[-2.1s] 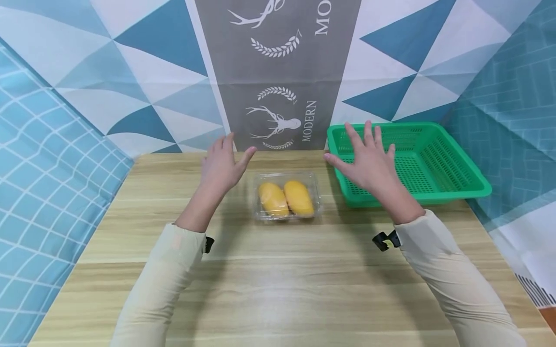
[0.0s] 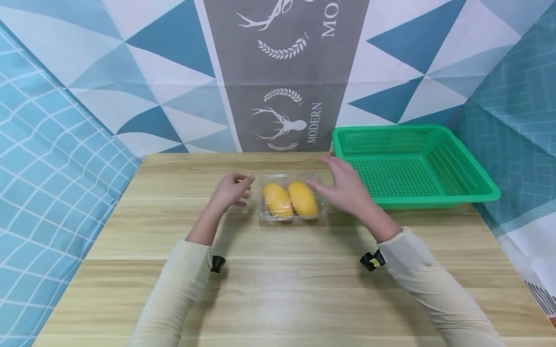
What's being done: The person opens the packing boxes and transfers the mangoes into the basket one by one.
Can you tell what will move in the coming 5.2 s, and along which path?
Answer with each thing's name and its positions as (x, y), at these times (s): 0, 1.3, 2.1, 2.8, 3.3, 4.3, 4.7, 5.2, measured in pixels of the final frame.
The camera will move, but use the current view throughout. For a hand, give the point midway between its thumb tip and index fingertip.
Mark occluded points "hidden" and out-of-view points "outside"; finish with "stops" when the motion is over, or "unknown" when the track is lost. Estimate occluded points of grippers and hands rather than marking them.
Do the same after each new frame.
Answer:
left hand: (245, 178) (253, 191) stops
right hand: (308, 169) (282, 194) (264, 207) (261, 212) stops

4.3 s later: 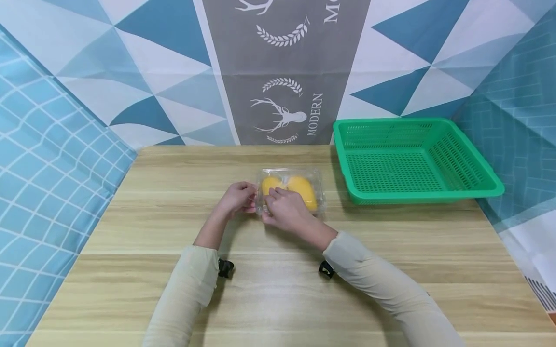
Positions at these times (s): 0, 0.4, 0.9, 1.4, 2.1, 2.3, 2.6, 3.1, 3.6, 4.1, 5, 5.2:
left hand: (252, 189) (252, 188) (252, 188) (252, 188) (251, 189) (251, 190) (251, 190) (251, 189) (252, 189) (252, 189) (248, 178) (248, 176)
right hand: (261, 209) (263, 209) (262, 208) (259, 208) (292, 204) (299, 204) (303, 205) (305, 206) (306, 207) (307, 207) (316, 192) (315, 187)

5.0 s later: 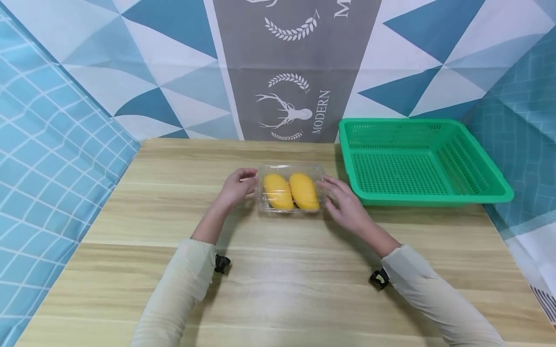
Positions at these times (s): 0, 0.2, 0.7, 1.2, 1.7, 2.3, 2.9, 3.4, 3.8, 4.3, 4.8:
clear plastic clamshell box: (291, 190) (291, 190) (289, 188) (290, 184) (290, 180) stops
left hand: (251, 174) (251, 172) (250, 165) (251, 156) (250, 150) (251, 148) stops
right hand: (319, 190) (318, 186) (320, 162) (321, 151) (320, 145) (320, 141) (321, 138) (319, 142) (319, 141) (318, 143) (317, 146)

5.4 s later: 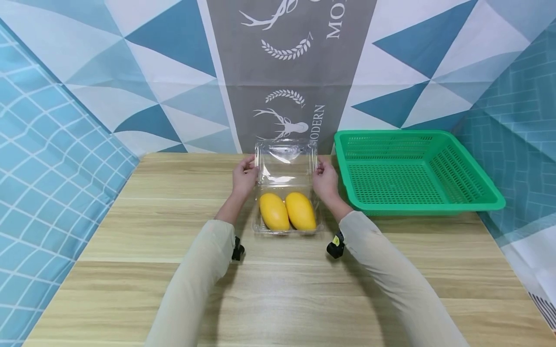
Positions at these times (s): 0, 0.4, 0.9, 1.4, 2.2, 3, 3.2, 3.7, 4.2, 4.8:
left hand: (251, 161) (250, 163) (251, 165) (252, 167) (252, 170) (250, 174) (247, 175) (246, 180) (248, 186) (250, 190)
right hand: (313, 163) (312, 165) (311, 167) (311, 168) (310, 170) (312, 171) (314, 172) (312, 178) (311, 184) (301, 192)

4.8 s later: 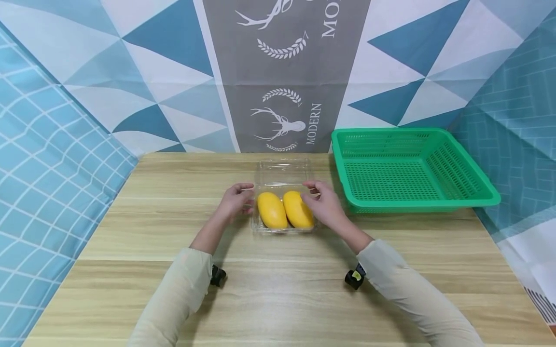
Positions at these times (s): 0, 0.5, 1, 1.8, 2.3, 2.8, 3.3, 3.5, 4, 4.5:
right hand: (298, 190) (291, 194) (287, 197) (287, 200) (287, 200) (288, 203) (287, 203) (287, 202) (287, 196) (287, 194)

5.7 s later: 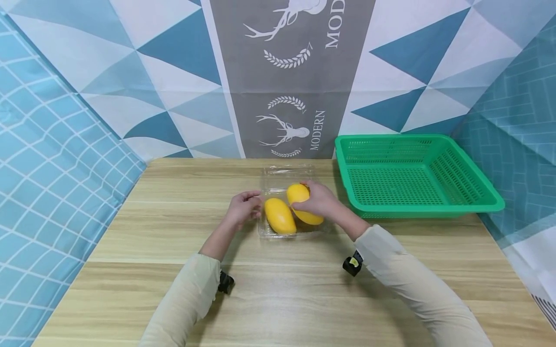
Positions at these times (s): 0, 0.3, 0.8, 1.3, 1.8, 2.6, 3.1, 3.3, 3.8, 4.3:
yellow mango: (305, 204) (306, 203) (307, 202) (309, 200) (312, 199) (319, 196) (324, 192) (327, 191) (331, 188) (337, 184)
right hand: (292, 194) (293, 193) (294, 192) (296, 190) (298, 188) (306, 185) (311, 181) (313, 180) (318, 175) (324, 172)

